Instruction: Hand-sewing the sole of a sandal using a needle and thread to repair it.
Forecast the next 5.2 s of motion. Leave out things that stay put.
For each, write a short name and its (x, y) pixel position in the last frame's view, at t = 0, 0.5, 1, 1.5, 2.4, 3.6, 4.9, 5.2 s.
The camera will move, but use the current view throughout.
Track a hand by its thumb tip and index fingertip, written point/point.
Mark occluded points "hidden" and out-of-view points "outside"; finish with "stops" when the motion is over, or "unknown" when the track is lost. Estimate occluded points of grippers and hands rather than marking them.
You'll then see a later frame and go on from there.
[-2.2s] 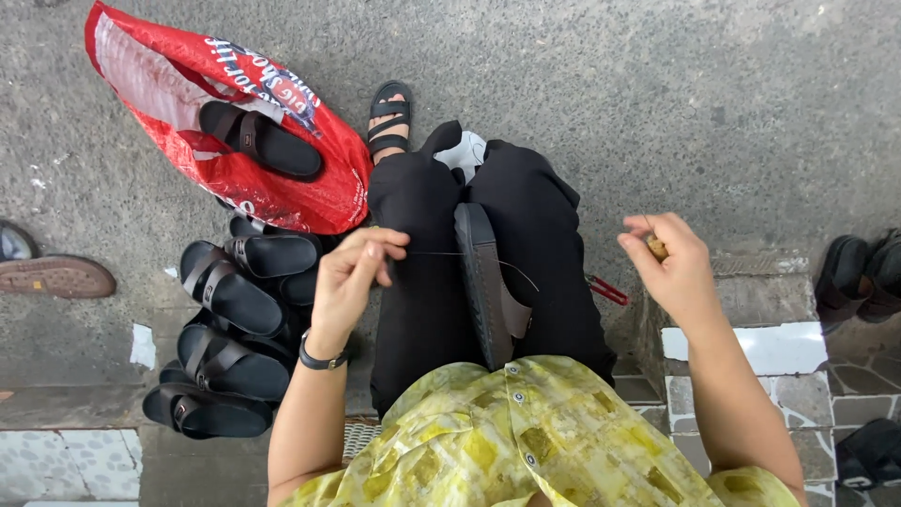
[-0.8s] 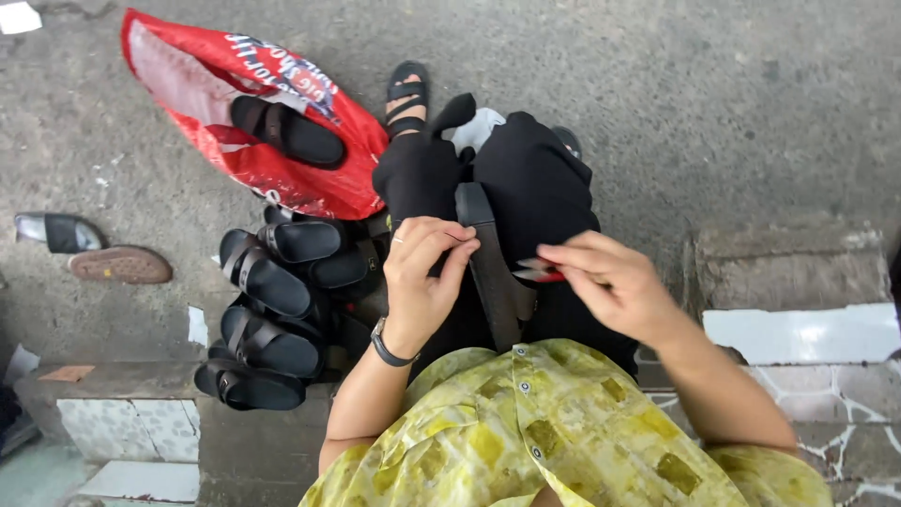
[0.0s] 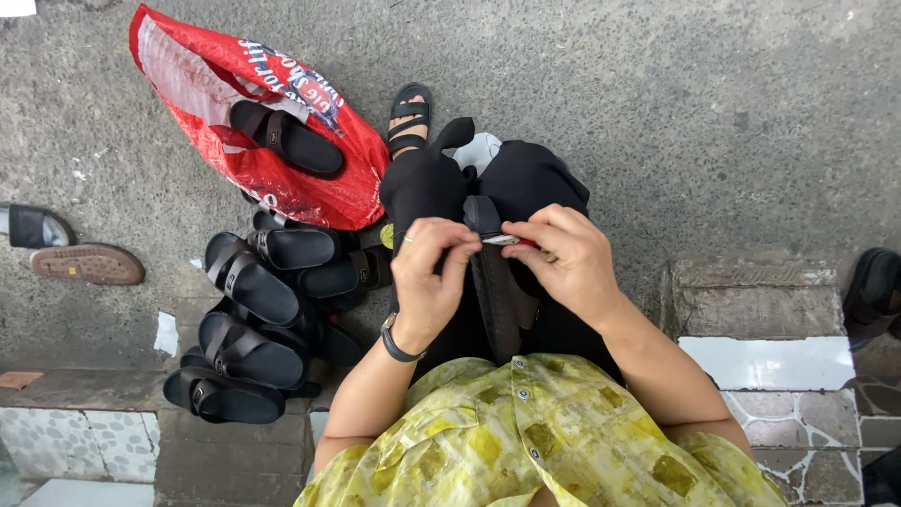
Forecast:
dark sandal with ridged sole: (496, 282) (496, 282) (496, 282) (496, 282) (496, 282) (496, 282) (500, 307) (524, 292)
wooden-handled sewing awl: hidden (578, 256) (573, 264) (571, 264) (571, 266) (597, 257) (637, 291) (600, 281)
red thread snips: (512, 241) (541, 239) (539, 247) (535, 248) (536, 249) (552, 205) hidden (632, 263)
left hand: (477, 237)/(476, 241) (440, 283)/(459, 295) (485, 258)/(469, 255) (485, 256)/(464, 265) (481, 246)/(464, 258) (450, 250)/(433, 221) (507, 294)/(484, 245) (537, 417)/(530, 425)
right hand: (504, 248)/(505, 228) (525, 252)/(530, 219) (524, 262)/(527, 228) (520, 263)/(524, 229) (522, 264)/(523, 231) (579, 216)/(568, 187) (610, 280)/(612, 249) (579, 272)/(555, 234)

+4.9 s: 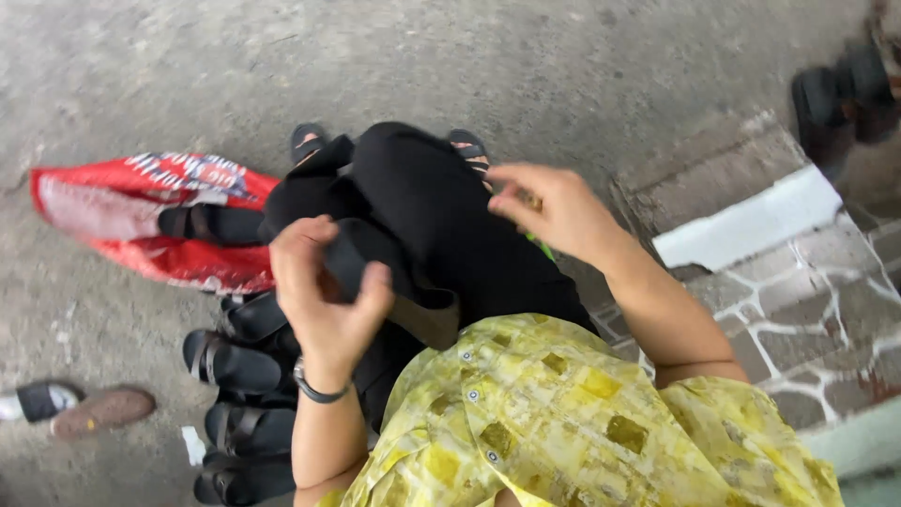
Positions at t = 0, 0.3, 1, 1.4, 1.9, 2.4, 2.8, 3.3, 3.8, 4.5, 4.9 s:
dark sandal with ridged sole: (387, 279) (408, 254) (384, 213) (380, 193) (378, 186) (372, 190) (368, 186) (367, 197) stops
wooden-handled sewing awl: (532, 201) (475, 211) (452, 226) (469, 232) (459, 255) (456, 252) (437, 264) (444, 264) (441, 267) (438, 271) (431, 272)
thin dark sewing thread: hidden hidden (356, 297) (356, 297) (356, 297) (356, 297) (352, 301) (347, 307) (347, 307) (349, 310) (348, 316)
left hand: (383, 264)/(334, 231) (456, 363)/(444, 374) (453, 293)/(364, 241) (445, 285)/(384, 237) (449, 285)/(381, 232) (439, 290)/(376, 238) (439, 292)/(373, 240) (373, 301)/(381, 270) (396, 292)/(398, 267) (401, 289)/(415, 290) (419, 296)/(430, 307)
right hand: (501, 204)/(491, 173) (447, 211)/(416, 187) (414, 240)/(407, 203) (455, 245)/(422, 198) (462, 266)/(423, 253) (468, 256)/(424, 259) (444, 264)/(418, 265) (443, 274)/(436, 260) (439, 273)/(428, 261) (438, 277)/(426, 264) (434, 277)/(416, 266)

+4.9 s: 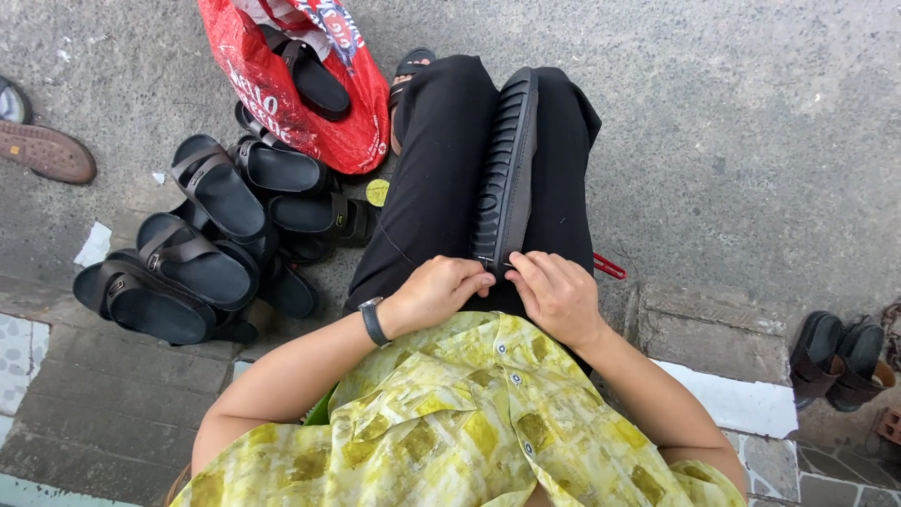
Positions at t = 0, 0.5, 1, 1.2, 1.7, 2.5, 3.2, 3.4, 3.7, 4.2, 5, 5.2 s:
wooden-handled sewing awl: (515, 268) hidden hidden hidden hidden (640, 286) (646, 268) (648, 269) hidden hidden (604, 160) (479, 182)
red thread snips: (610, 266) (610, 266) (610, 266) (610, 266) (610, 266) (610, 266) (610, 266) hidden hidden hidden (544, 144) (411, 175)
thin dark sewing thread: (401, 252) (542, 255) (456, 246) (458, 235) (456, 239) (450, 246) (453, 267) (451, 265) (451, 265) (451, 265) (463, 251) (461, 244)
left hand: (489, 279)/(483, 296) (453, 259)/(453, 252) (365, 242)/(366, 240) (302, 192)/(295, 189) (258, 168)/(248, 166) (268, 158)/(257, 160) (253, 205)/(250, 206) (340, 267)/(337, 269) (391, 243)/(387, 249) (398, 223)/(391, 236) (308, 207)/(312, 208) (326, 206)/(316, 205)
right hand: (512, 274)/(510, 253) (771, 262)/(759, 221) outside (877, 247)/(892, 210) (714, 270)/(697, 237) (606, 287)/(610, 264) (632, 268)/(632, 260) (641, 272)/(639, 263) (657, 271)/(650, 278) (679, 280)/(678, 270) (575, 157)/(561, 119) (448, 189)/(426, 154)

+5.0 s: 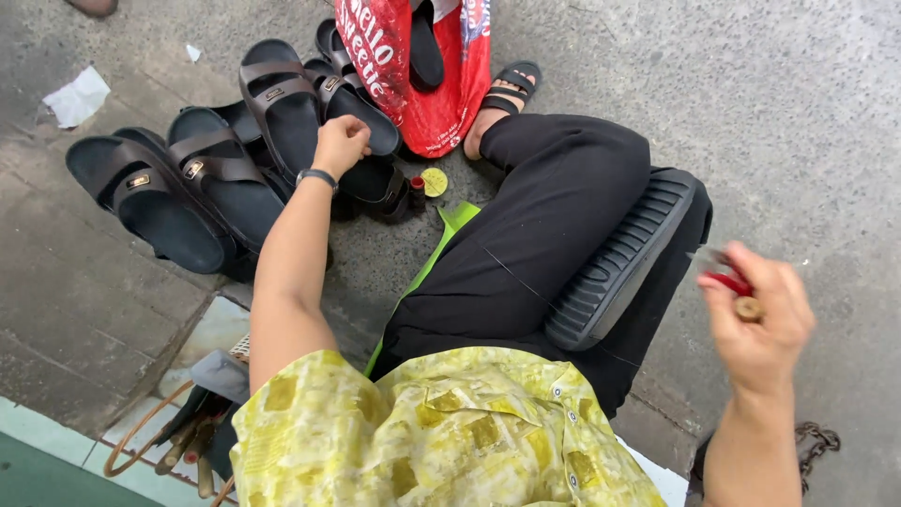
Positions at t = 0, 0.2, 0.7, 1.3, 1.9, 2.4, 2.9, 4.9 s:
wooden-handled sewing awl: (748, 307) (652, 280) (588, 256) (520, 266) (471, 254) (637, 286) (682, 381) (781, 430)
red thread snips: (724, 275) (612, 250) (542, 233) (494, 251) (450, 237) (616, 247) (683, 361) (640, 362)
thin dark sewing thread: (510, 270) (512, 264) (476, 264) (444, 234) (428, 245) (469, 265) (499, 281) (715, 379)
left hand: (364, 135)/(367, 137) (385, 146)/(373, 137) (407, 151)/(416, 150) (417, 228)/(438, 204) (427, 259)/(443, 203) (365, 198)/(363, 148) (322, 158)/(327, 125) unknown
right hand: (711, 280)/(734, 249) (602, 257)/(614, 221) (538, 245)/(538, 208) (486, 249)/(484, 222) (452, 238)/(447, 216) (595, 248)/(636, 212) (664, 365)/(684, 352) (811, 401)/(827, 414)

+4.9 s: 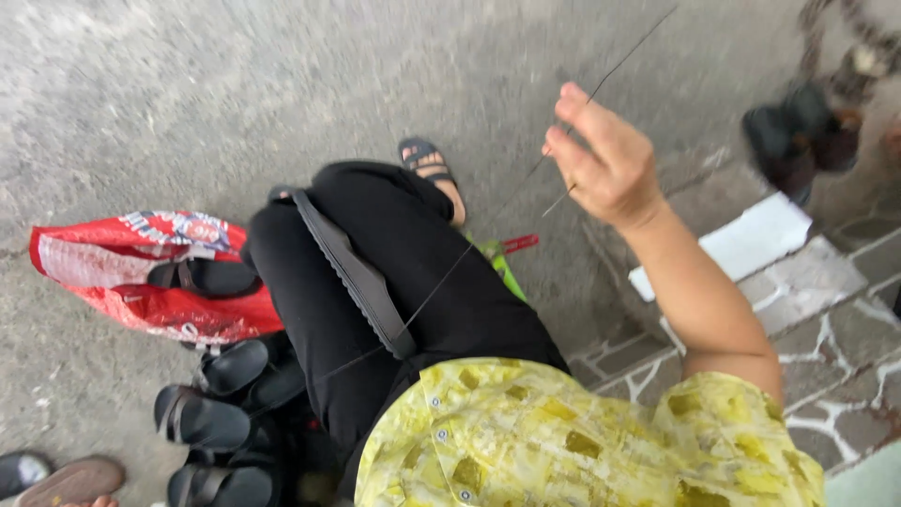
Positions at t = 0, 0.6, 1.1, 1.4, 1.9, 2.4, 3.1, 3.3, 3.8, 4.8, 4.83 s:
dark sandal with ridged sole: (352, 275) (352, 275) (352, 275) (352, 275) (364, 281) (354, 275) (381, 286) (385, 275) (386, 277) (365, 296) (365, 295)
wooden-handled sewing awl: (570, 187) (584, 192) (598, 196) (607, 198) (435, 336) (435, 321) (438, 350) (458, 331) (445, 338) (454, 330) (461, 332)
thin dark sewing thread: (443, 279) (434, 339) (361, 400) (320, 418) (320, 418) (320, 418) (320, 418) (320, 418) (279, 427) (292, 423) (295, 421)
right hand: (555, 133)/(555, 138) (590, 103)/(576, 98) (657, 69)/(642, 57) (567, 184)/(543, 155) (442, 344)/(406, 338) (442, 329)/(408, 331) (447, 363)/(425, 349) (458, 344)/(441, 325) (445, 348)/(438, 333) (453, 357)/(423, 329) (455, 354)/(435, 339)

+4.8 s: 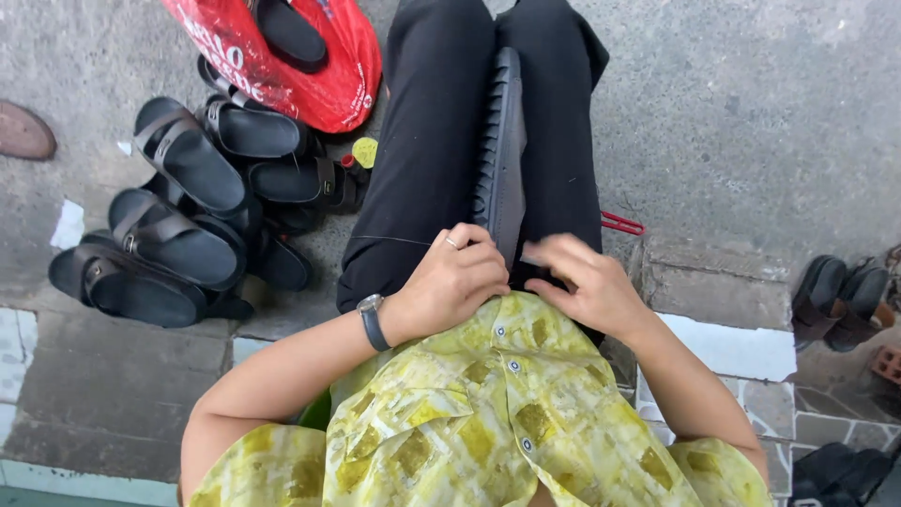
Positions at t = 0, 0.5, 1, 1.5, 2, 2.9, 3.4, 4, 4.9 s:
wooden-handled sewing awl: (560, 273) (557, 301) (548, 295) (540, 289) (542, 259) (535, 258) (517, 262) (600, 266) (561, 300)
thin dark sewing thread: (398, 238) (420, 244) (531, 278) hidden hidden hidden hidden (382, 222) (559, 223)
left hand: (513, 279)/(504, 284) (526, 308)/(515, 306) (491, 285)/(461, 278) (445, 130)/(470, 184) (490, 272)/(487, 193) (492, 277)/(484, 202) (485, 281)/(460, 264) (501, 266)/(516, 238) (481, 245)/(495, 263)
right hand: (531, 286)/(529, 259) (527, 308)/(517, 294) (702, 272)/(708, 227) (521, 284)/(508, 281) (542, 267)/(506, 243) (525, 268)/(506, 245) (516, 271)/(505, 250) (592, 272)/(553, 253) (538, 296)/(523, 285)

